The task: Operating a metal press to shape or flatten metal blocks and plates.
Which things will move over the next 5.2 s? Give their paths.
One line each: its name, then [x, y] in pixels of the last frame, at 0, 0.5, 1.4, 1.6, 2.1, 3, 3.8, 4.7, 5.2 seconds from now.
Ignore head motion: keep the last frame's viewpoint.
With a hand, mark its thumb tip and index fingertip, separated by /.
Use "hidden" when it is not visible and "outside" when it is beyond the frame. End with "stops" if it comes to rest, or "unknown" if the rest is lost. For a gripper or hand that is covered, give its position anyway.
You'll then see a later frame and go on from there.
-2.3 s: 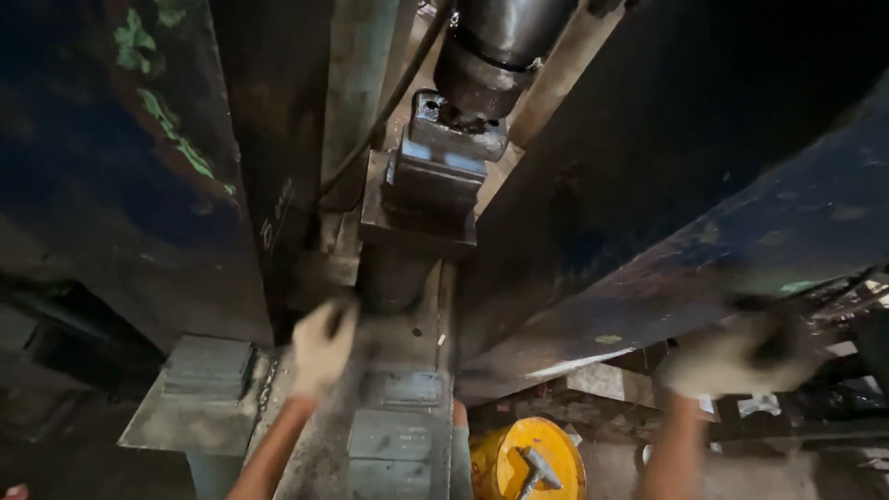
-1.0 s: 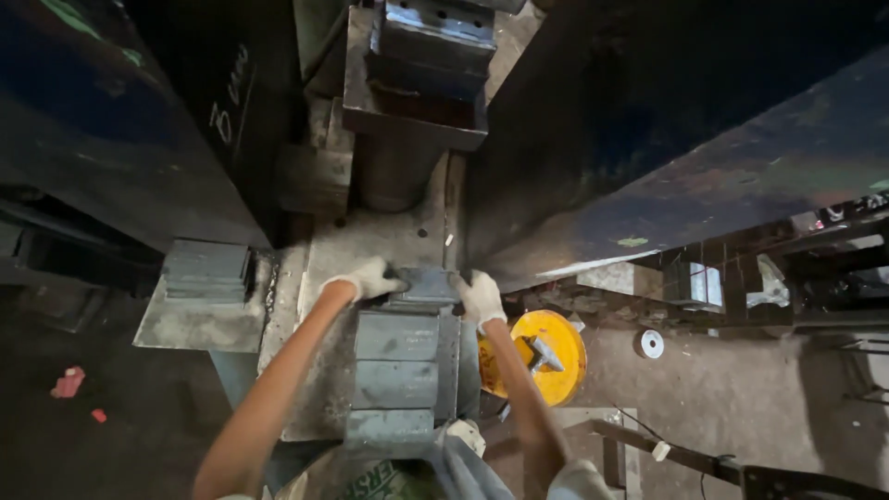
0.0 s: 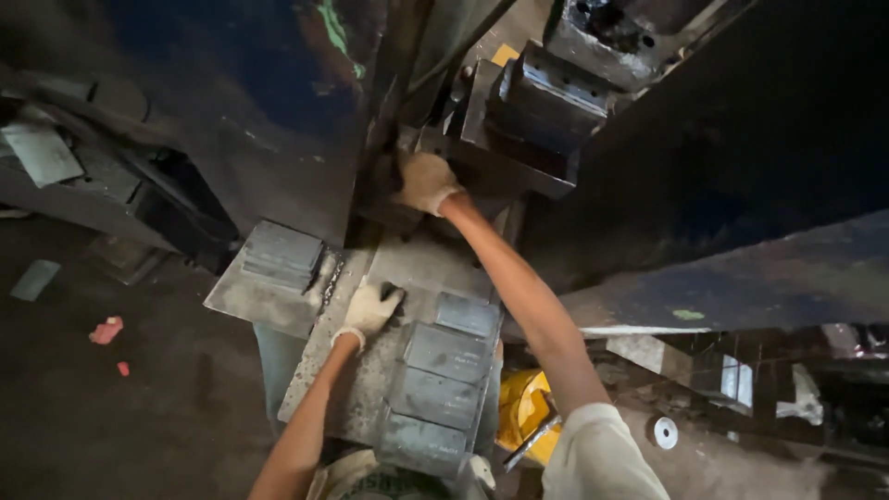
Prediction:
grey rectangular metal plate: hidden [448, 262] [605, 119] [606, 60] [601, 69] [590, 75] stops
left hand: [403, 288]/[398, 292] [402, 292]/[401, 294] [606, 120]/[592, 114] [594, 73]/[587, 75] [552, 77]/[536, 57] [453, 200]/[445, 177] [403, 311]/[401, 301] stops
right hand: [392, 198]/[408, 169] [433, 274]/[447, 239] [686, 135]/[694, 109] [707, 69]/[698, 46] [643, 102]/[645, 101] [787, 291]/[784, 278] outside outside outside

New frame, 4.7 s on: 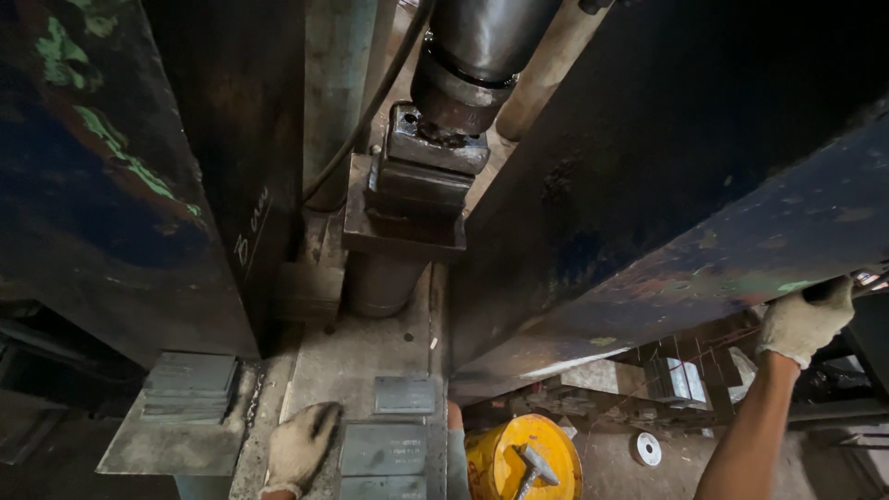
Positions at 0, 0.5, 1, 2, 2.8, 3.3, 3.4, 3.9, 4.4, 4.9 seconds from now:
grey rectangular metal plate: [426, 172] [426, 172] [426, 172] [426, 172] [417, 359] [408, 404] [406, 402] stops
left hand: [334, 413]/[331, 403] [334, 413]/[331, 405] [335, 413]/[331, 403] [376, 216]/[355, 186] [391, 349]/[390, 346] [392, 410]/[374, 404] [390, 409]/[371, 406] [296, 434]/[300, 434] [306, 434]/[301, 432] [306, 435]/[300, 431]
right hand: [805, 271]/[820, 264] [814, 287]/[847, 287] [822, 286]/[824, 271] [521, 276]/[535, 259] [450, 348]/[448, 344] [428, 393]/[443, 401] [428, 396]/[442, 397] [354, 346]/[357, 322] [297, 306]/[315, 277] [344, 374]/[349, 329]

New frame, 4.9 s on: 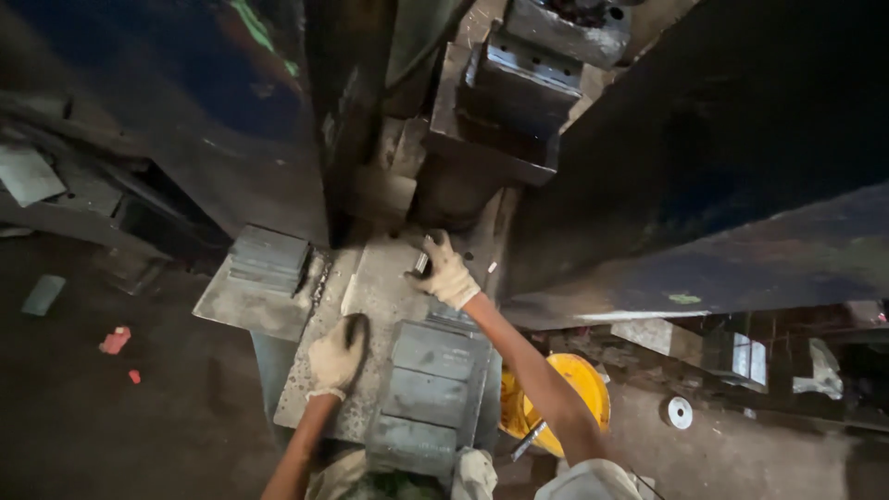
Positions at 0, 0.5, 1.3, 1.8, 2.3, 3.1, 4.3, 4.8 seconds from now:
grey rectangular metal plate: [422, 262] [423, 246] [567, 57] [560, 57] [555, 54] [547, 58] stops
left hand: [362, 321]/[357, 317] [390, 259]/[390, 250] [530, 59]/[521, 48] [506, 65]/[499, 50] [507, 56]/[490, 46] [399, 321]/[398, 310] stops
right hand: [406, 275]/[417, 233] [429, 257]/[436, 217] [694, 38]/[676, 10] [594, 99]/[606, 92] [593, 99]/[604, 92] outside outside outside

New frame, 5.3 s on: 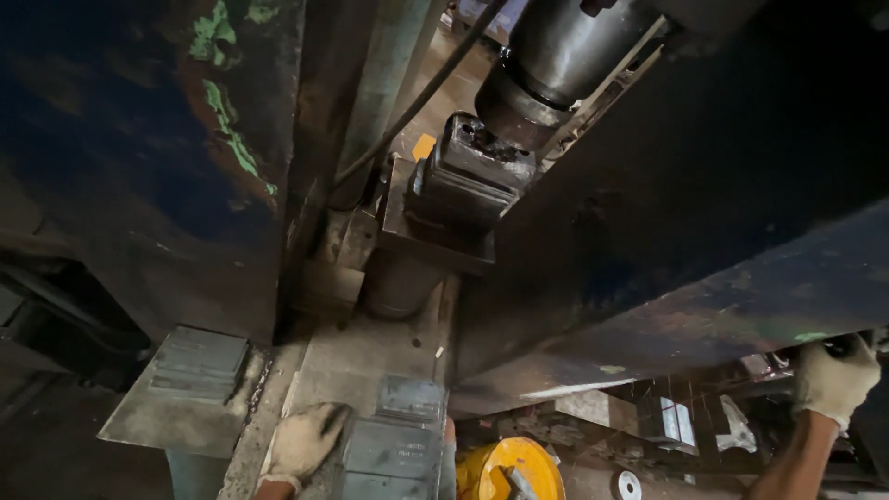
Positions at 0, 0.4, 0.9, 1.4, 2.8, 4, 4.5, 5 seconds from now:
grey rectangular metal plate: [469, 181] [469, 181] [473, 172] [457, 309] [412, 398] stops
grey rectangular metal plate: hidden hidden hidden hidden hidden [372, 352] [511, 248] [479, 173]
left hand: [342, 417]/[339, 407] [341, 406]/[338, 395] [431, 182]/[413, 144] [429, 300]/[416, 279] [314, 427]/[314, 423] [306, 406]/[305, 406] [487, 245]/[481, 248] [440, 183]/[427, 159]
right hand: [819, 338]/[831, 327] [789, 348]/[827, 339] [514, 243]/[545, 219] [492, 315]/[502, 298] [318, 302]/[326, 281] [363, 374]/[355, 358] [581, 250]/[565, 230] [553, 162]/[537, 135]

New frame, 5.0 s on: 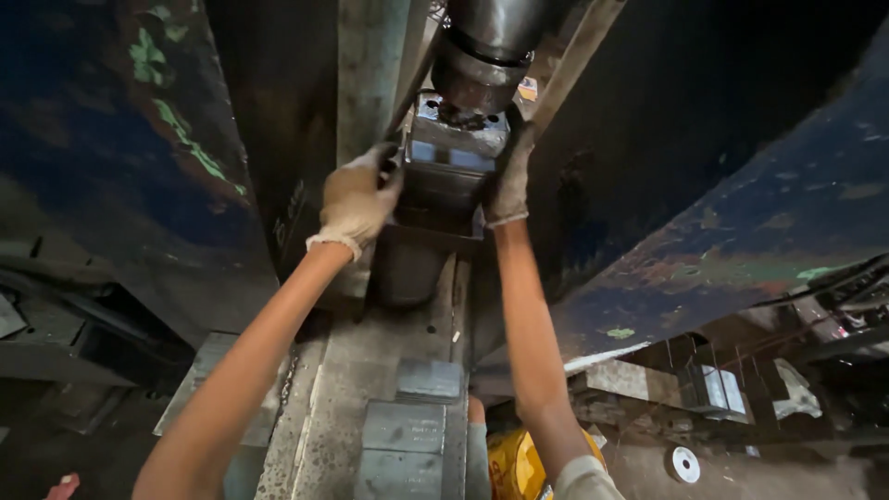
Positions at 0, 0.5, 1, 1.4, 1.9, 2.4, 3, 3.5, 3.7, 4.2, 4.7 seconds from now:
left hand: [400, 170]/[388, 150] [403, 172]/[393, 168] [368, 270]/[357, 248] [356, 417]/[356, 406] [357, 425]/[357, 412] [356, 422]/[354, 414] [354, 423]/[353, 409] [354, 422]/[354, 408] [354, 422]/[353, 408] [350, 410]/[350, 400] [401, 189]/[369, 149]
right hand: [523, 133]/[508, 110] [474, 184]/[489, 188] [547, 276]/[556, 259] [864, 275]/[874, 265] [830, 270]/[864, 262] [858, 264]/outside [844, 263]/[887, 268] [861, 274]/outside [829, 263]/[869, 252] [797, 265]/[830, 270] [492, 252]/[510, 228]

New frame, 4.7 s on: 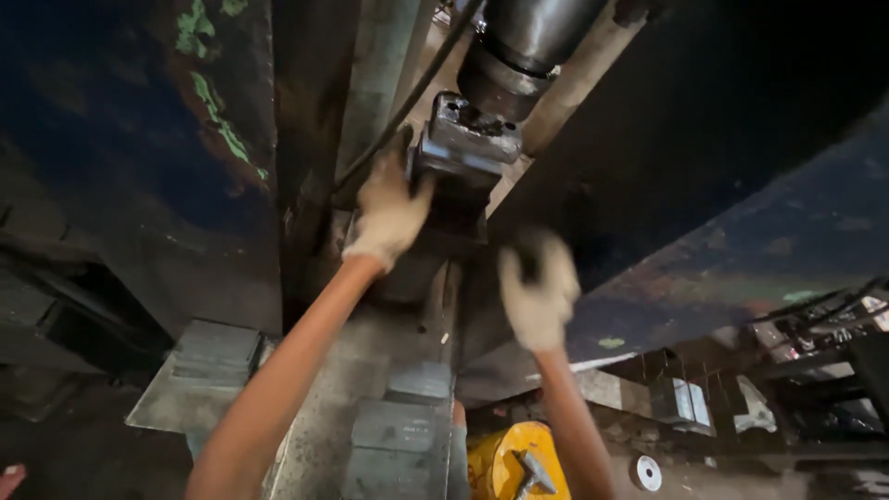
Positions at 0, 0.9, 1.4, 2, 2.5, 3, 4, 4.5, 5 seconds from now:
grey rectangular metal plate: [458, 160] [426, 382] [417, 378] stops
grey rectangular metal plate: hidden hidden hidden hidden hidden [372, 327] [383, 319] [393, 307] [415, 289]
left hand: [425, 183]/[398, 141] [402, 368]/[384, 372] [368, 377]/[365, 384] [334, 380]/[336, 378] [331, 379]/[333, 374] [329, 384]/[332, 381] [333, 369]/[335, 367] [370, 361]/[375, 331] [364, 389]/[364, 368]
right hand: [512, 253]/[531, 232] [461, 370]/[458, 376] [395, 322]/[401, 304] [329, 296]/[334, 245] [319, 286]/[318, 245] [361, 345]/[364, 302] [366, 340]/[391, 288] [390, 327]/[389, 267] [442, 267]/[436, 265]

